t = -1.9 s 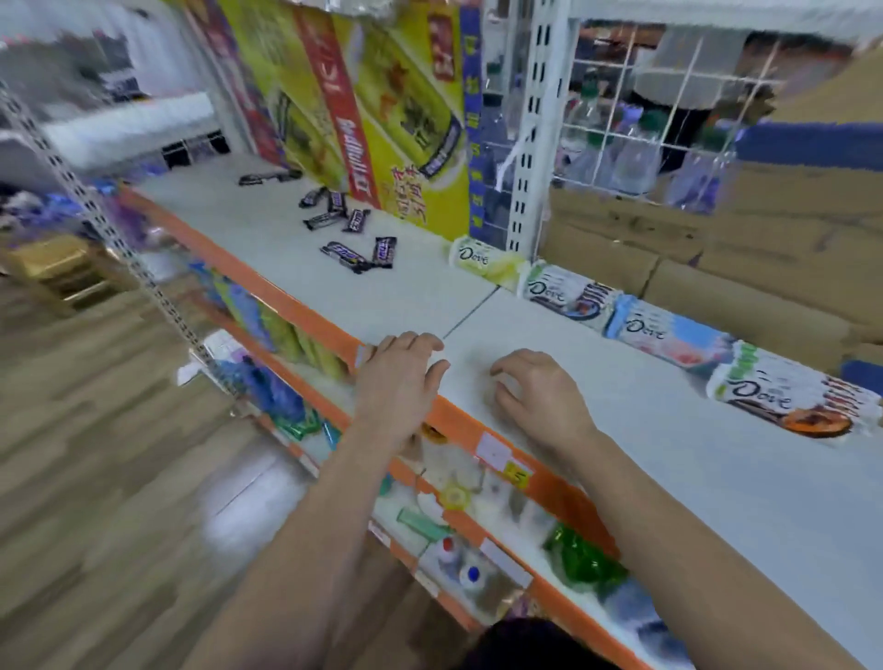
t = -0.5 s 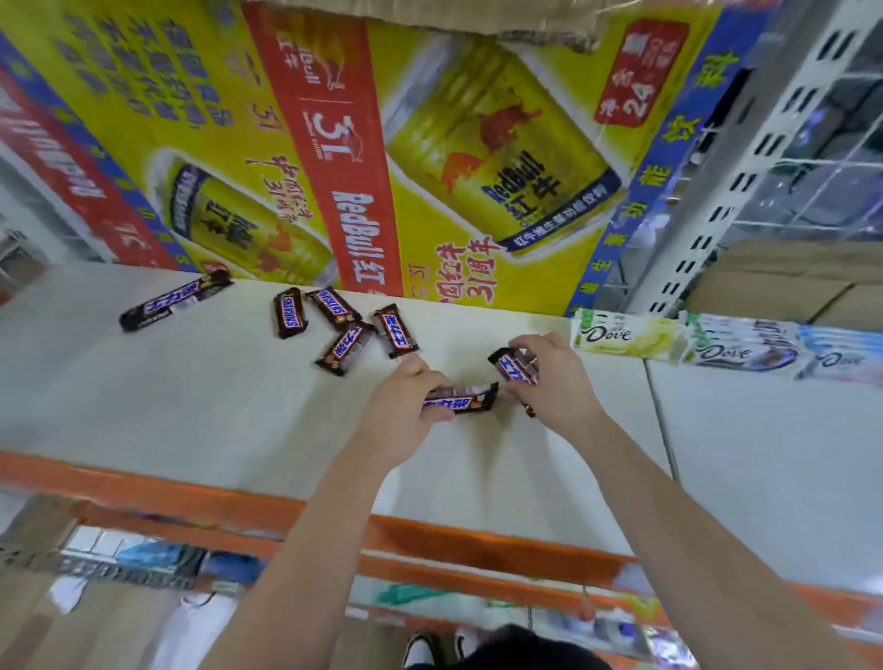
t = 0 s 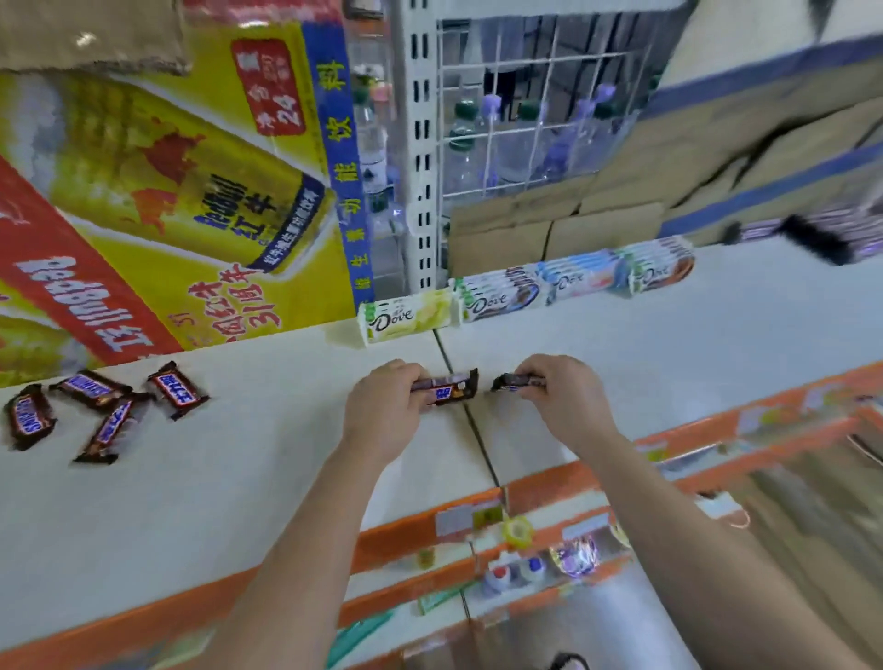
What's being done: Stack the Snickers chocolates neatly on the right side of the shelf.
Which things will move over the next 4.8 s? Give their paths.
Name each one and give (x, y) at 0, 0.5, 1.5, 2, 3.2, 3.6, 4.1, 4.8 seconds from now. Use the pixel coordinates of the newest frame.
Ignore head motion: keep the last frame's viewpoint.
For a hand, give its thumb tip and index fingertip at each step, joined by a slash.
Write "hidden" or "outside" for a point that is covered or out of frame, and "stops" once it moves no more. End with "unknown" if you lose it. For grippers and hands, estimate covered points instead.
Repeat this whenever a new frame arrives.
medium Snickers bar: (443, 388) (693, 359) (789, 255) (773, 236) (763, 238) stops
small Snickers bar: (519, 381) (781, 373) (855, 269) (854, 266) (723, 244) (714, 243) stops
left hand: (430, 388)/(427, 381) (673, 363)/(669, 355) (772, 256)/(771, 246) (765, 240)/(758, 229) (735, 284)/(722, 285) (734, 285)/(720, 288) (700, 310)/(691, 309) (412, 476)/(399, 463)
right hand: (518, 389)/(516, 380) (764, 377)/(754, 373) (839, 282)/(838, 280) (839, 279)/(835, 272) (734, 236)/(725, 232) (736, 245)/(719, 233) (721, 278)/(706, 276) (446, 432)/(428, 426)

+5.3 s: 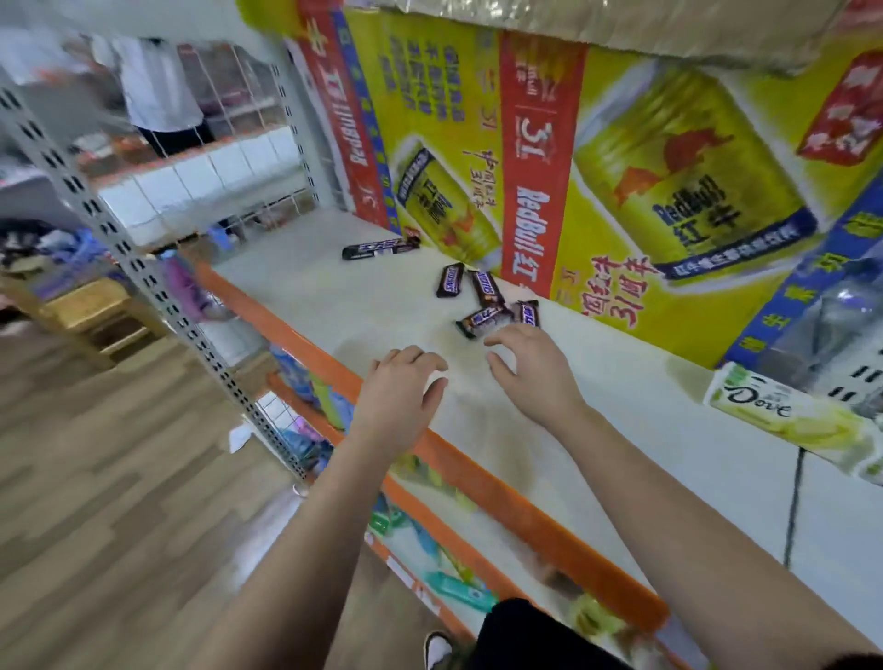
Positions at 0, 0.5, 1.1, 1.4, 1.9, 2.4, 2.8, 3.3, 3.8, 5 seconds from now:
long Snickers bar: (381, 249) (381, 249) (389, 250) (432, 262) (612, 411) outside outside outside hidden hidden
small Snickers bar: (450, 280) (442, 273) (449, 282) (479, 303) (701, 505) outside outside hidden hidden outside
left hand: (441, 376)/(442, 364) (357, 294)/(363, 287) (377, 258)/(371, 246) (415, 267)/(418, 260) (584, 412)/(593, 403) outside outside outside unknown
right hand: (493, 354)/(489, 345) (439, 285)/(443, 291) (450, 281)/(456, 266) (480, 305)/(480, 288) (688, 508)/(700, 511) outside outside unknown

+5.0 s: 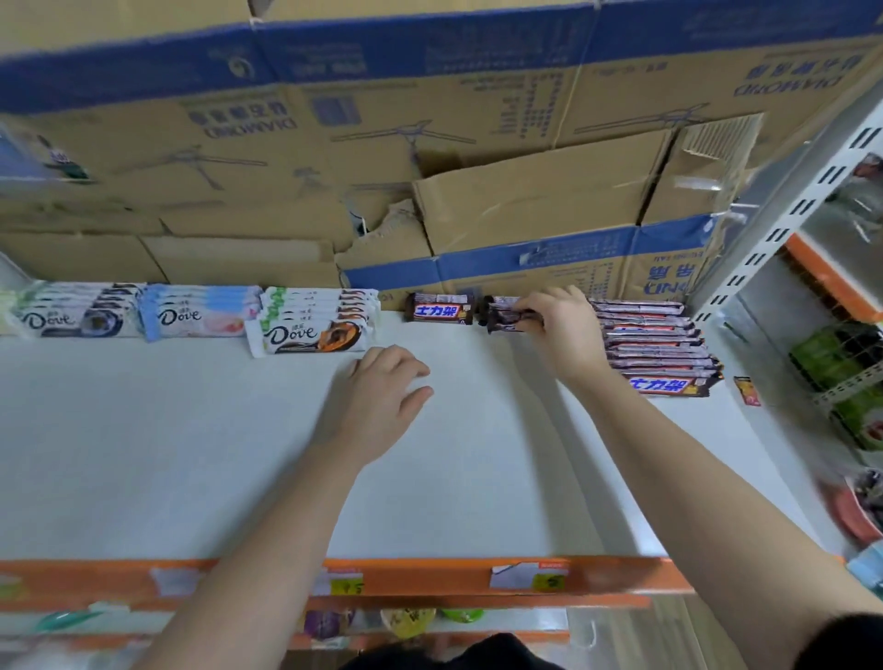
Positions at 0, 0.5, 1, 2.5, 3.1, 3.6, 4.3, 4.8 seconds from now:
small Snickers bar: (513, 316) (462, 321) (440, 318) hidden hidden hidden hidden hidden
left hand: (426, 384)/(424, 370) (421, 383)/(420, 373) (421, 383)/(422, 372) outside outside outside outside outside
right hand: (528, 324)/(519, 313) (465, 318)/(456, 305) (453, 314)/(443, 302) outside outside outside outside outside

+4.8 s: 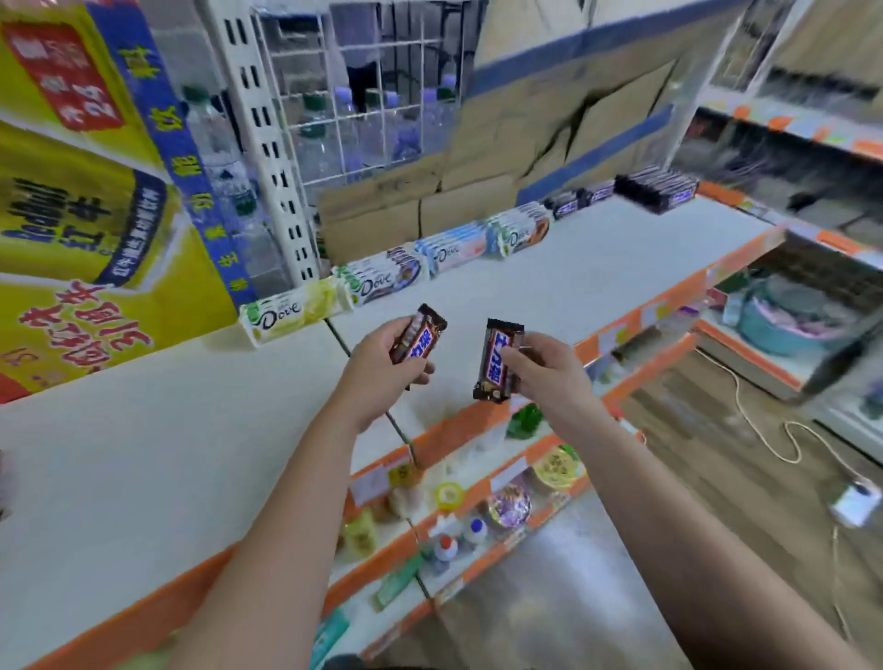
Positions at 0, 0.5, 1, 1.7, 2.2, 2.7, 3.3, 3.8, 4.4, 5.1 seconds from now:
small Snickers bar: (418, 338) (522, 287) (561, 244) (592, 228) (578, 215) hidden hidden hidden hidden hidden
small Snickers bar: (498, 361) (601, 294) (602, 214) (575, 207) stops
small Snickers bar: outside outside outside outside outside outside outside outside outside (265, 356)
left hand: (420, 360)/(423, 321) (525, 301)/(533, 281) (564, 252)/(561, 236) (596, 229)/(594, 218) (582, 208)/(574, 202) (568, 204)/(558, 212) (366, 360)/(354, 372) (219, 470)/(210, 466) outside (223, 407)/(227, 402)
right hand: (503, 351)/(495, 349) (595, 297)/(596, 279) (614, 217)/(608, 214) (590, 199)/(579, 191) (628, 218)/(620, 218) (596, 208)/(587, 207) (414, 321)/(399, 324) (280, 393)/(260, 397) outside (282, 359)/(262, 353)

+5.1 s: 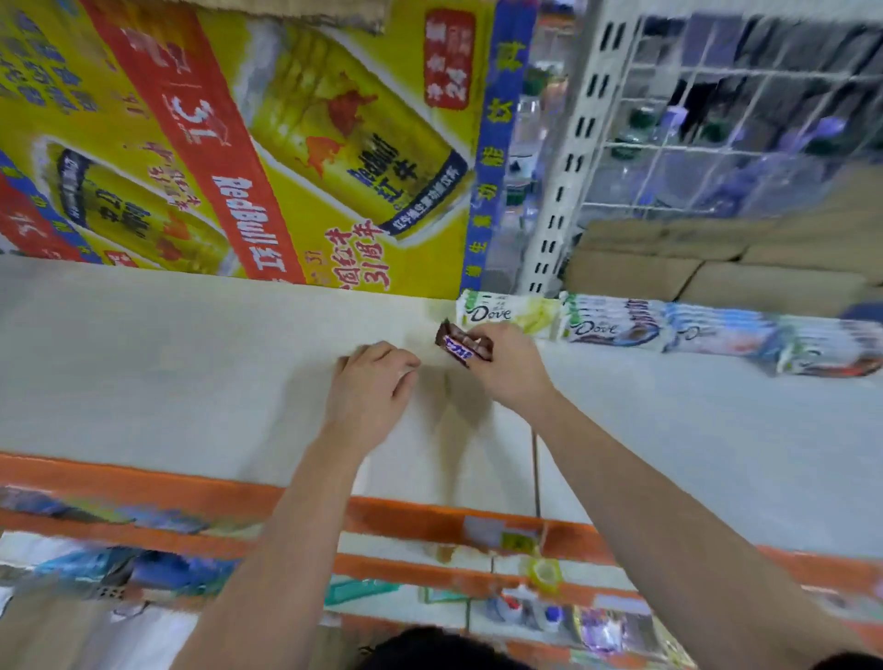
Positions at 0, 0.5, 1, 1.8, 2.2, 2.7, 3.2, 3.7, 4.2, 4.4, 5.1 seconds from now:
small Snickers bar: (464, 344) (806, 435) outside outside outside outside stops
left hand: (411, 373)/(416, 368) (757, 437)/(750, 424) outside outside outside outside outside outside outside outside outside
right hand: (475, 357)/(462, 341) (837, 450)/(825, 437) outside outside outside outside outside outside outside outside outside

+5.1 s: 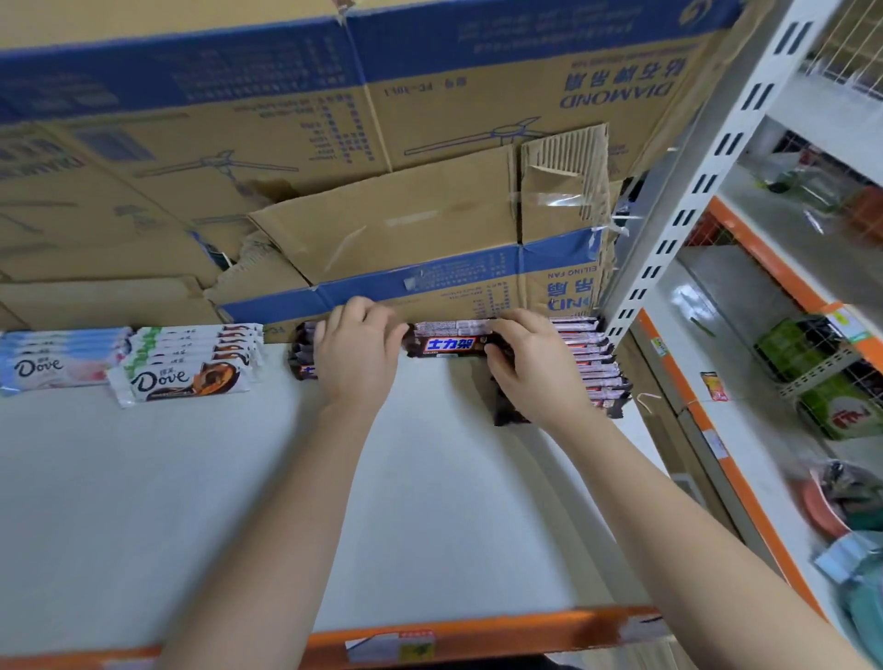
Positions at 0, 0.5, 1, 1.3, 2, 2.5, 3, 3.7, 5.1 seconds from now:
small Snickers bar: hidden (342, 325) (373, 324) stops
small Snickers bar: hidden (342, 335) (374, 332) (366, 334) (374, 335) stops
small Snickers bar: hidden (338, 355) (371, 350) (369, 352) (379, 352) stops
small Snickers bar: hidden (341, 345) (373, 342) (368, 344) (376, 343) stops
small Snickers bar: (306, 370) (332, 366) (365, 363) (369, 363) (380, 363) stops
stack of white and brown Dove bars: (186, 363) (186, 363) (186, 363) (186, 363) (188, 360) (195, 360) (227, 358) (245, 355) (205, 360)
stack of blue Dove bars: (61, 359) (61, 359) (61, 359) (61, 359) (61, 359) (61, 359) (61, 359) (61, 359) (119, 357)
left hand: (400, 326)/(389, 319) (339, 364)/(316, 322) (374, 365)/(356, 322) (353, 363)/(319, 315) (227, 364)/(208, 329) (176, 403)/(161, 353) (212, 389)/(193, 344) (231, 374)/(182, 321) (80, 395)/(63, 356)
right hand: (494, 346)/(490, 332) (367, 400)/(355, 370) (394, 399)/(387, 363) (400, 397)/(390, 368) (299, 397)/(296, 365) (216, 380)/(244, 324) (253, 378)/(275, 325) (285, 372)/(301, 322) (96, 429)/(131, 382)

